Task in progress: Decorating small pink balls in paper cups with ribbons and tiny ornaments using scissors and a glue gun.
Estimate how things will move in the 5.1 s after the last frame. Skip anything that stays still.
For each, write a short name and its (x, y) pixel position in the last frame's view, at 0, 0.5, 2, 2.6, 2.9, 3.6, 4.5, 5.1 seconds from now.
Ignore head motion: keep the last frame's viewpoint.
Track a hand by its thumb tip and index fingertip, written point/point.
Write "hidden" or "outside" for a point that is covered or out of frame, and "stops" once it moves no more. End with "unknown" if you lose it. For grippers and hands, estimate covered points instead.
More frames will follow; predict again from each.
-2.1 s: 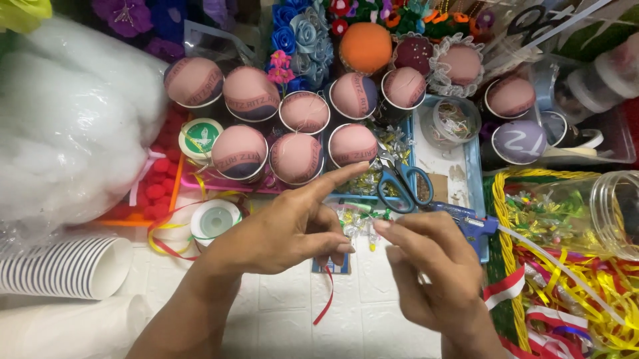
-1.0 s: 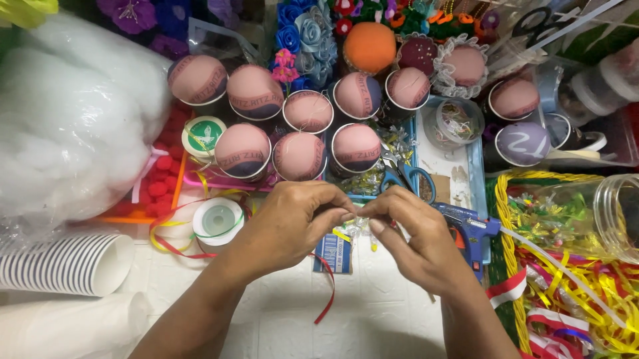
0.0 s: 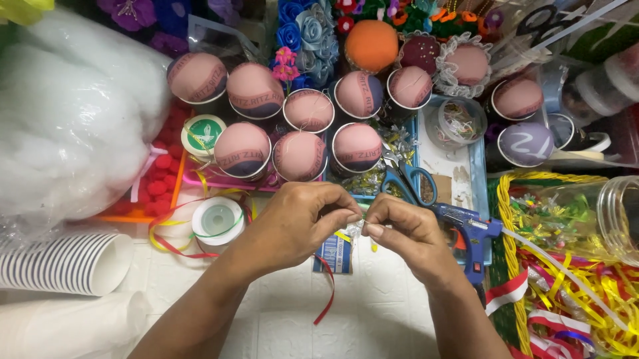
sewing needle with thread: (363, 221) (378, 198) (360, 187) (366, 191) (365, 192) (368, 191) (364, 187) hidden
left hand: (354, 213)/(356, 216) (376, 219)/(377, 220) (352, 183)/(361, 183) (355, 188)/(363, 186) (354, 186)/(362, 184) (355, 188)/(362, 186) (354, 187)/(361, 185) (347, 179)/(345, 185)
right hand: (368, 226)/(369, 234) (389, 193)/(379, 195) (367, 196)/(364, 209) (373, 202)/(373, 204) (382, 195)/(370, 205) (372, 199)/(378, 197) (372, 193)/(370, 180) (380, 209)/(376, 220)

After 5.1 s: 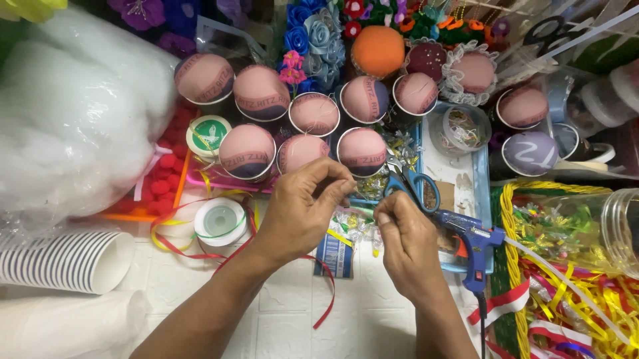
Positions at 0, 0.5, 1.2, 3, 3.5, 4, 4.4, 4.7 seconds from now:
short red ribbon strip: (333, 297) (333, 297) (333, 297) (333, 297) (333, 297) (344, 281) (348, 238) (345, 224)
sewing needle with thread: hidden hidden hidden hidden hidden hidden (397, 221) (356, 216)
left hand: (353, 183)/(351, 189) (364, 235)/(365, 238) (322, 162)/(317, 166) (362, 356)/outside (302, 250)/(321, 242) (332, 262)/(335, 262) (349, 232)/(350, 248) (342, 226)/(346, 244)
right hand: (384, 213)/(380, 224) (397, 156)/(387, 142) (333, 106)/(332, 109) unknown

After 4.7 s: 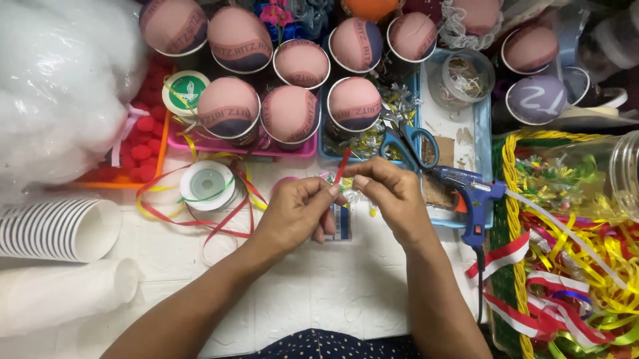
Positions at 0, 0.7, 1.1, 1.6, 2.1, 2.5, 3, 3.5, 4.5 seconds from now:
short red ribbon strip: (337, 179) (351, 182) (346, 184) (329, 200) (339, 186) (340, 190) (339, 178) (335, 176) (327, 192)
sewing needle with thread: (350, 174) (356, 170) (347, 177) (351, 169) (354, 160) (353, 164) (352, 168) (347, 176) (350, 182)
left hand: (337, 186)/(342, 204) (343, 194)/(351, 195) (339, 193)/(347, 195) (334, 180)/(344, 192) (337, 189)/(344, 186) (339, 194)/(348, 192) (338, 185)/(344, 182) stops
right hand: (355, 179)/(342, 171) (356, 177)/(358, 184) (350, 181)/(353, 193) (346, 185)/(338, 188) (353, 179)/(344, 179) (350, 181)/(348, 190) (376, 179)/(354, 173) (352, 187)/(345, 165) (358, 183)/(353, 182)

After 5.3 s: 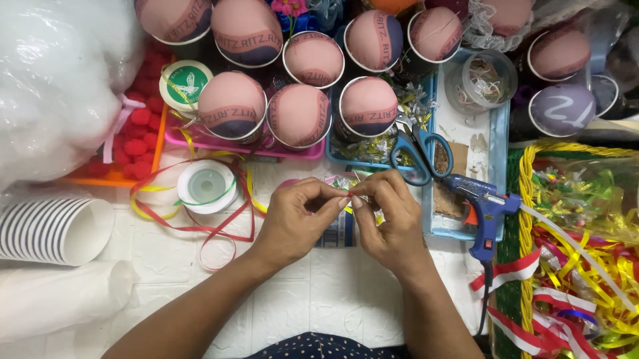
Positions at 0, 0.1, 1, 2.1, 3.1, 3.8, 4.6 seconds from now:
short red ribbon strip: (345, 198) (345, 198) (329, 190) (355, 151) (359, 154) (366, 146) (372, 138)
sewing needle with thread: (355, 179) (356, 179) (357, 155) (378, 125) (380, 128) stops
left hand: (344, 200)/(349, 193) (344, 200)/(349, 193) (336, 172)/(344, 169) (368, 125)/(376, 125) (370, 132)/(379, 132) stops
right hand: (356, 194)/(349, 193) (357, 195)/(349, 193) (375, 164)/(356, 169) (395, 129)/(376, 125) (395, 136)/(378, 130) (395, 137)/(377, 130) (389, 140)/(381, 123)

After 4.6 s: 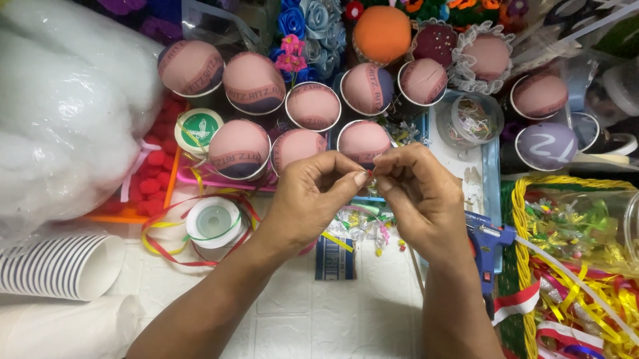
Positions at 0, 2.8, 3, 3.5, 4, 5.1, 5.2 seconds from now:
short red ribbon strip: (366, 177) (383, 216) (354, 219) (345, 210) (343, 211) (343, 212) (346, 217)
sewing needle with thread: (374, 170) hidden hidden (350, 212) (349, 211) hidden hidden
left hand: (364, 176)/(370, 174) (383, 220)/(383, 225) (354, 222)/(359, 222) (340, 215)/(345, 212) (338, 211)/(345, 208) (338, 217)/(344, 213) (342, 221)/(349, 217)
right hand: (381, 180)/(373, 165) (520, 238)/(525, 213) (393, 210)/(392, 171) (365, 215)/(353, 207) (363, 216)/(352, 204) (380, 208)/(362, 201) (372, 210)/(354, 211)

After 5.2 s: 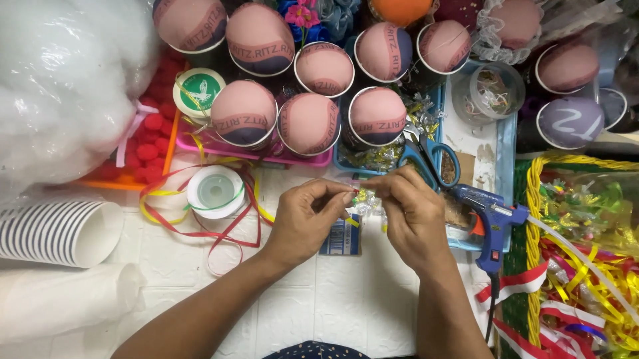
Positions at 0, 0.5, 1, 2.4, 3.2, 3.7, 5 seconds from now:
left hand: (350, 195)/(357, 192) (351, 198)/(357, 198) (346, 201)/(352, 201) (345, 195)/(353, 194) (342, 199)/(348, 199) (337, 200)/(343, 204) (330, 192)/(338, 196)
right hand: (383, 184)/(364, 184) (366, 193)/(363, 198) (361, 193)/(358, 201) (358, 192)/(350, 191) (358, 194)/(355, 203) (357, 197)/(348, 206) (353, 194)/(341, 197)

